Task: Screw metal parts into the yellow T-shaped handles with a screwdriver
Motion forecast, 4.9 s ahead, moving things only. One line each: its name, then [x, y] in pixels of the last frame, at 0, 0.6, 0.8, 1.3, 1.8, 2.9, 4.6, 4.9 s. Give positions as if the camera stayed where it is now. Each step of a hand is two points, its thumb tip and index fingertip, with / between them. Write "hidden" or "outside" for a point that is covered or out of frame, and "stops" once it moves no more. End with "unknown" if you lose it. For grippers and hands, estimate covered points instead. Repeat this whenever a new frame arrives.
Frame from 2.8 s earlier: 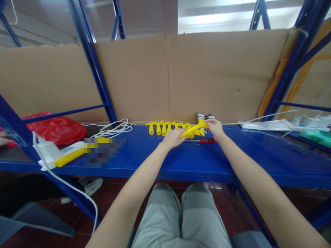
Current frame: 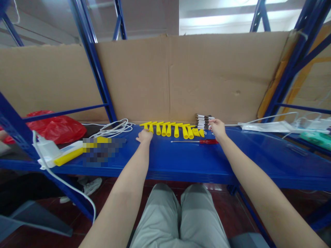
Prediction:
yellow T-shaped handle: [146, 127] [145, 127] [145, 127] [145, 127] [145, 127] [145, 127] [143, 109] [138, 103]
left hand: [150, 133]/[150, 129] [156, 128]/[157, 123] [153, 129]/[148, 120] [138, 132]/[130, 127] [154, 129]/[156, 126] [161, 134]/[160, 129] [145, 118]/[142, 113] [149, 113]/[145, 108]

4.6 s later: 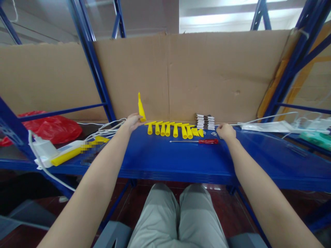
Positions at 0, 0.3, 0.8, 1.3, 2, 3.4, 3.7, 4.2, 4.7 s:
yellow T-shaped handle: [141, 109] [135, 102] [151, 121] [166, 137] stops
red-handled screwdriver: [200, 141] [200, 141] [200, 141] [200, 141] [204, 141] [221, 141] [225, 141] stops
left hand: [143, 117]/[141, 112] [147, 113]/[143, 107] [154, 117]/[152, 112] [173, 137]/[172, 133] [170, 139]/[168, 139] stops
right hand: [219, 129]/[217, 129] [217, 129]/[215, 129] [217, 129]/[214, 130] [206, 135]/[204, 137] [204, 141]/[203, 142] [217, 130]/[225, 132] stops

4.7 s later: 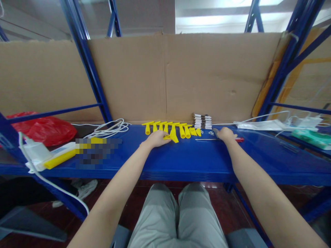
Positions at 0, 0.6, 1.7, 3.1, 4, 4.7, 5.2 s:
yellow T-shaped handle: [164, 138] [165, 139] [169, 139] [170, 140] [170, 141] [172, 145] [169, 144]
flat metal blade: [217, 132] [194, 128] [183, 138] [184, 137] [184, 138] [188, 142] [186, 140]
left hand: [170, 139]/[169, 139] [171, 140]/[170, 138] [175, 140]/[174, 138] [176, 141]/[176, 138] [177, 142]/[182, 137] [181, 145]/[188, 140] [180, 143]/[185, 138]
right hand: [213, 129]/[220, 131] [199, 128]/[202, 130] [184, 143]/[188, 143] [182, 140]/[186, 142] [183, 140]/[186, 142] [186, 137]/[188, 139] [199, 128]/[197, 129]

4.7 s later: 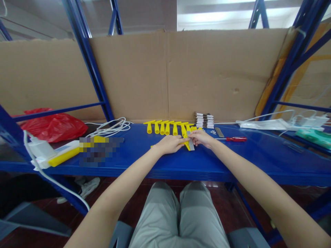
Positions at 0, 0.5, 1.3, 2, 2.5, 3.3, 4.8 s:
small yellow clamp plate: [200, 130] [200, 130] [200, 130] [200, 130] [202, 129] [202, 130] [186, 140]
left hand: [183, 144]/[189, 139] [182, 142]/[187, 137] [183, 142]/[188, 137] [183, 142]/[188, 137] [182, 142]/[188, 138] [183, 143]/[188, 139] [182, 144]/[182, 137]
right hand: [188, 136]/[190, 138] [201, 127]/[199, 128] [199, 133]/[202, 132] [200, 132]/[202, 131] [208, 129]/[207, 130] [202, 126]/[202, 126] [186, 135]/[185, 133]

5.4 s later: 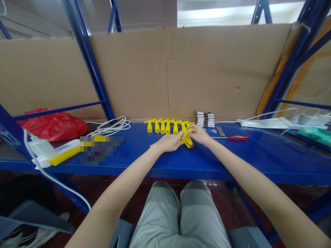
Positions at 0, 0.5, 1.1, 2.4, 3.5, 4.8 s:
left hand: [182, 142]/[182, 137] [183, 142]/[187, 136] [184, 141]/[185, 140] [183, 143]/[190, 136] [183, 143]/[189, 137] [184, 145]/[190, 140]
right hand: [187, 134]/[185, 129] [188, 135]/[186, 132] [183, 134]/[190, 137] [210, 126]/[207, 125] [207, 133]/[206, 135] [189, 135]/[189, 136]

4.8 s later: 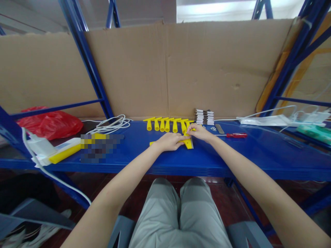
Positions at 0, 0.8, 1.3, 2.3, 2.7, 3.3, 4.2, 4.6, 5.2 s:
yellow T-shaped handle: [172, 142] [172, 142] [172, 142] [171, 141] [171, 141] [171, 141] [166, 136] stops
small yellow clamp plate: [189, 141] [189, 141] [189, 141] [187, 137] [186, 138] [188, 138] [183, 132] stops
left hand: [183, 143]/[189, 137] [183, 143]/[189, 138] [183, 143]/[189, 138] [183, 139]/[185, 132] [182, 139]/[184, 130] [182, 140]/[186, 131] [175, 134]/[182, 128] [175, 137]/[183, 130] [177, 137]/[183, 132]
right hand: [189, 132]/[188, 134] [188, 133]/[188, 134] [188, 132]/[187, 132] [188, 134]/[186, 128] [186, 134]/[185, 128] [187, 132]/[187, 130] [219, 122]/[216, 119] [216, 128]/[213, 129] [215, 129]/[212, 130]

